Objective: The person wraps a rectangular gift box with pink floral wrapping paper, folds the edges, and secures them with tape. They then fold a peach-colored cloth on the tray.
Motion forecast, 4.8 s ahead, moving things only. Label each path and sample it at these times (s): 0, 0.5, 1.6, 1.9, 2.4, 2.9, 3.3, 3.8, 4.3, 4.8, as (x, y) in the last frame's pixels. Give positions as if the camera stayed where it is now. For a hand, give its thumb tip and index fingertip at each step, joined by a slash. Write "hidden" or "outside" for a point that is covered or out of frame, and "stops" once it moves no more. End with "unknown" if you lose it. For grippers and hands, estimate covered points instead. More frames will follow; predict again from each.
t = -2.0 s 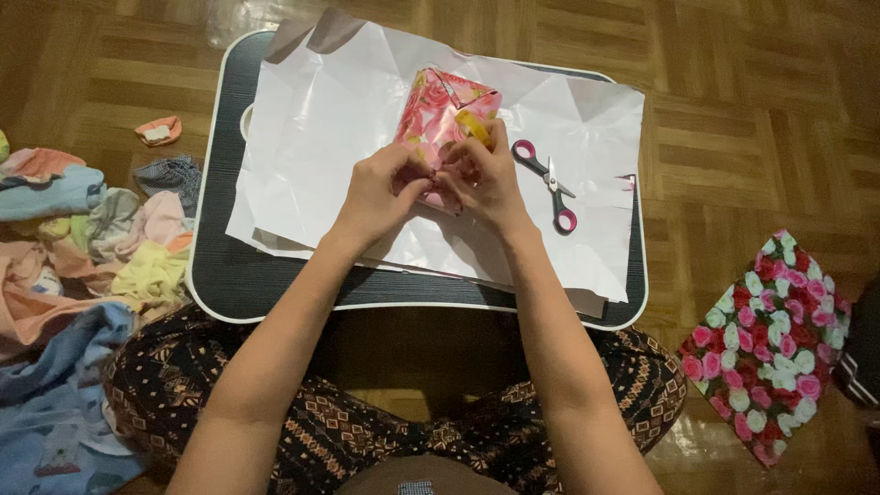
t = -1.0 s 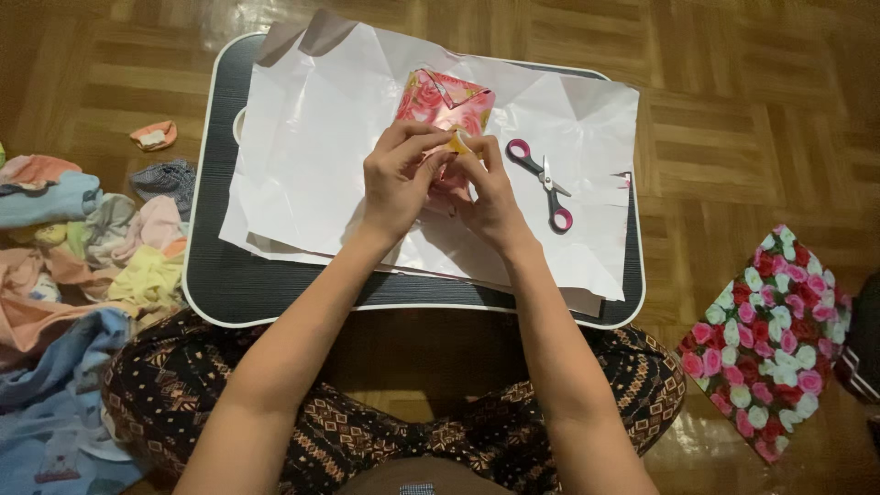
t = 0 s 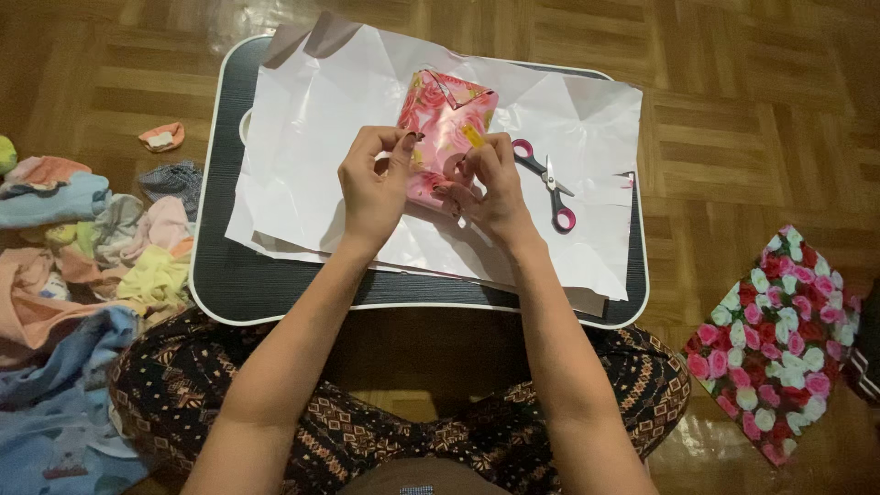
yellow tape roll: (473, 138) (473, 139) (474, 140) (472, 138) (472, 140) (461, 154) (454, 163) (451, 175) (456, 162) (454, 156)
left hand: (415, 138)/(413, 141) (416, 146)/(414, 148) (420, 140)/(424, 128) (404, 124)/(390, 125) (439, 148)/(442, 130) (442, 157)/(450, 141) (439, 152)/(450, 143) (441, 158)/(452, 151) (442, 160)/(449, 151) (439, 155)/(450, 143)
right hand: (439, 188)/(467, 169) (438, 192)/(464, 169) (442, 193)/(463, 171) (442, 190)/(462, 171) (446, 187)/(465, 166) (476, 168)/(485, 147) (479, 155)/(471, 140) (469, 158)/(461, 152) (499, 143)/(493, 145) (470, 161)/(486, 130)

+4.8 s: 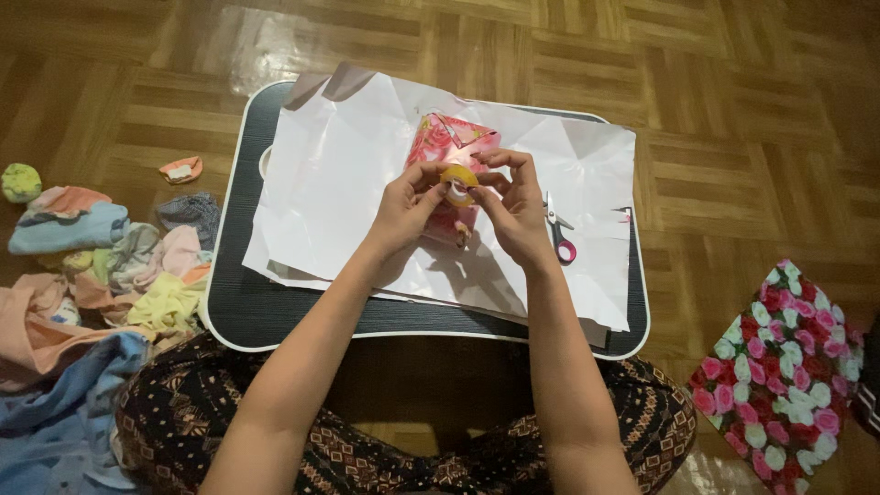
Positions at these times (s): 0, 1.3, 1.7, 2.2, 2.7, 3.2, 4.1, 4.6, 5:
left hand: (446, 183)/(456, 172) (423, 195)/(424, 176) (438, 189)/(435, 170) (467, 165)/(459, 160) (448, 157)/(443, 159) (448, 160)/(446, 158) (411, 221)/(421, 210) (434, 205)/(417, 175) (433, 202)/(418, 165)
right hand: (474, 189)/(490, 161) (463, 195)/(483, 151) (456, 198)/(472, 154) (456, 202)/(470, 155) (460, 193)/(471, 150) (465, 173)/(461, 166) (475, 176)/(472, 175) (464, 193)/(468, 197) (445, 198)/(455, 193)

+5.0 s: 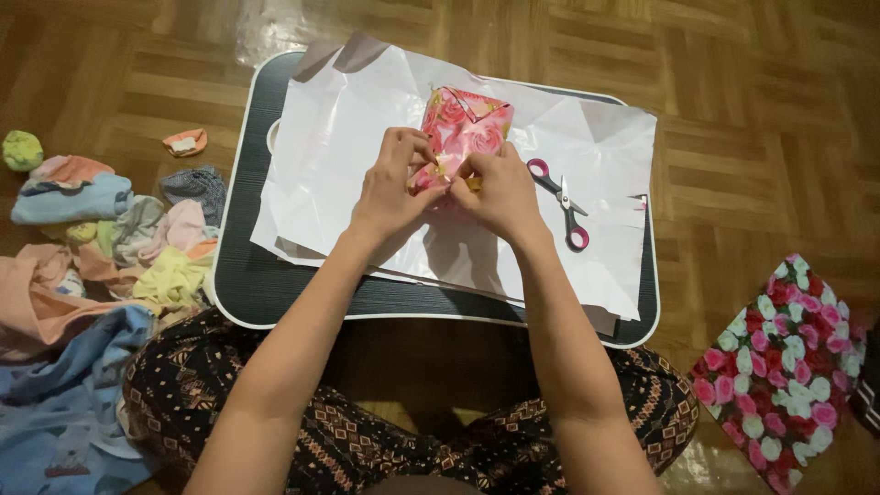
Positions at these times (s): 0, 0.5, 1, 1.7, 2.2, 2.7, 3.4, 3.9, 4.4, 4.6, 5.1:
yellow tape roll: (473, 182) (462, 176) hidden hidden hidden (496, 201) (493, 208) stops
left hand: (443, 186)/(429, 147) (437, 190)/(432, 158) (431, 184)/(434, 161) (426, 196)/(437, 175) (430, 198)/(435, 167) (437, 191)/(435, 176) (463, 218)/(460, 177) (468, 240)/(459, 182) (470, 244)/(463, 186) (472, 240)/(464, 185) (464, 230)/(472, 171)
right hand: (455, 182)/(466, 178) (449, 181)/(459, 175) (446, 183)/(453, 177) (442, 178)/(454, 177) (443, 179)/(460, 175) (472, 192)/(495, 184) (471, 192)/(492, 188) (517, 183)/(524, 179) (555, 210)/(564, 202) (555, 210)/(562, 202) (570, 200)/(568, 189)

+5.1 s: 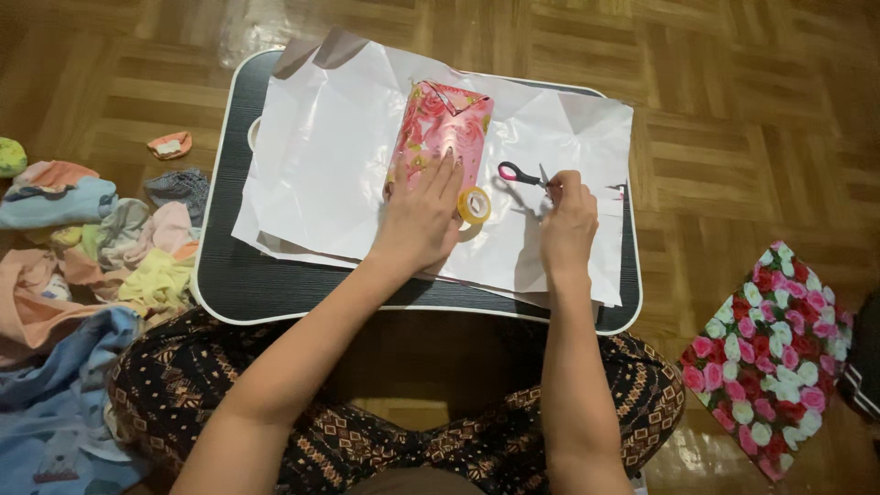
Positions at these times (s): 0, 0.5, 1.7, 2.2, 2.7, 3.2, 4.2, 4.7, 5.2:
pink floral wrapped gift box: (440, 144) (440, 144) (440, 144) (440, 144) (440, 144) (440, 144) (440, 144) (453, 139) (421, 124)
yellow tape roll: (474, 205) hidden (483, 175) (484, 176) (455, 139) (497, 161) (535, 186) stops
pink and black scissors: (542, 183) (530, 166) (470, 235) (467, 226) (519, 192) (522, 199) (529, 215) stops
left hand: (453, 224)/(458, 165) (500, 188)/(500, 153) (489, 178)/(476, 163) (492, 177)/(482, 161) (453, 137)/(445, 127) (461, 189)/(461, 145) (437, 157)/(437, 120) (453, 161)/(418, 117) (419, 149)/(445, 133)
right hand: (557, 191)/(555, 181) (515, 187)/(591, 152) (460, 255)/(485, 250) (458, 244)/(471, 237) (519, 221)/(530, 187) (511, 154)/(505, 149) (449, 170)/(462, 133) (471, 154)/(497, 133) (448, 151)/(471, 99)

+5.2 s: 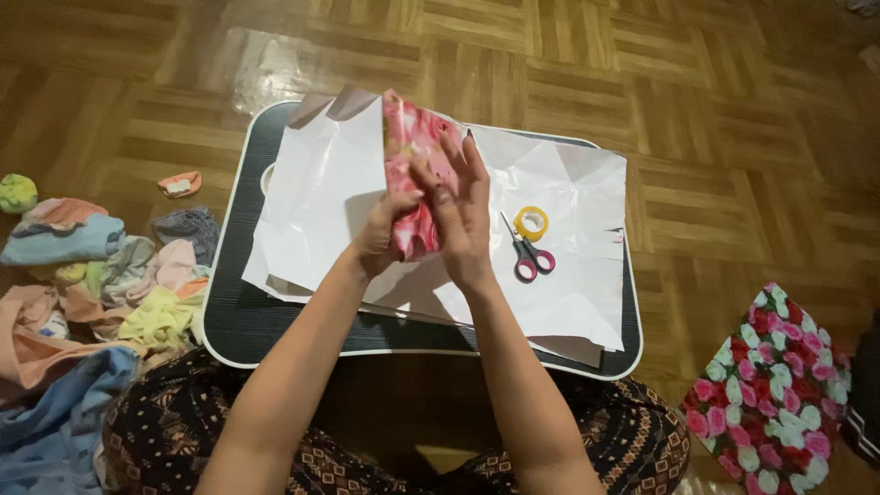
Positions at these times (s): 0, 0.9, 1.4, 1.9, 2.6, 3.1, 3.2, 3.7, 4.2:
pink floral wrapped gift box: (419, 172) (371, 158) (294, 144) (268, 144) (261, 160) stops
peach cloth: (36, 340) (36, 340) (36, 340) (36, 340) (36, 340) (36, 340) (36, 340) (36, 340) (72, 306)
left hand: (417, 190)/(442, 174) (356, 256)/(319, 206) (330, 248)/(259, 213) (326, 251)/(253, 203) (338, 236)/(304, 185) (423, 245)/(415, 205) (422, 244)/(412, 205) (214, 272)/(173, 233) (138, 338)/(108, 324)
right hand: (445, 194)/(467, 144) (400, 161)/(423, 139) (322, 134)/(347, 118) (303, 144)/(355, 116) (384, 200)/(399, 160) (432, 243)/(442, 208) (429, 239)/(439, 204) (235, 271)/(208, 221) (161, 343)/(124, 333)

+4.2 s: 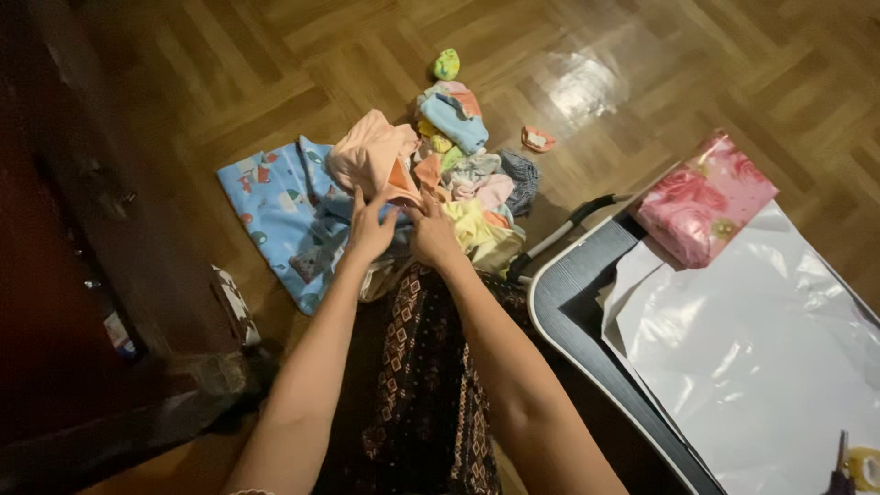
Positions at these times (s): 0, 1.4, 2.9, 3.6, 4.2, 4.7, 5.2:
peach cloth: (374, 157) (546, 207) outside (745, 358) (718, 344) (735, 341) (699, 337)
left hand: (397, 211)/(390, 187) (469, 148)/(478, 182) outside (777, 253)/(784, 231) (730, 266)/(755, 210) (735, 286)/(753, 281) (729, 235)/(737, 206)
right hand: (410, 226)/(399, 202) (706, 165)/(665, 142) outside outside (770, 344)/(818, 329) (808, 344)/(849, 334) (822, 316)/(834, 312)

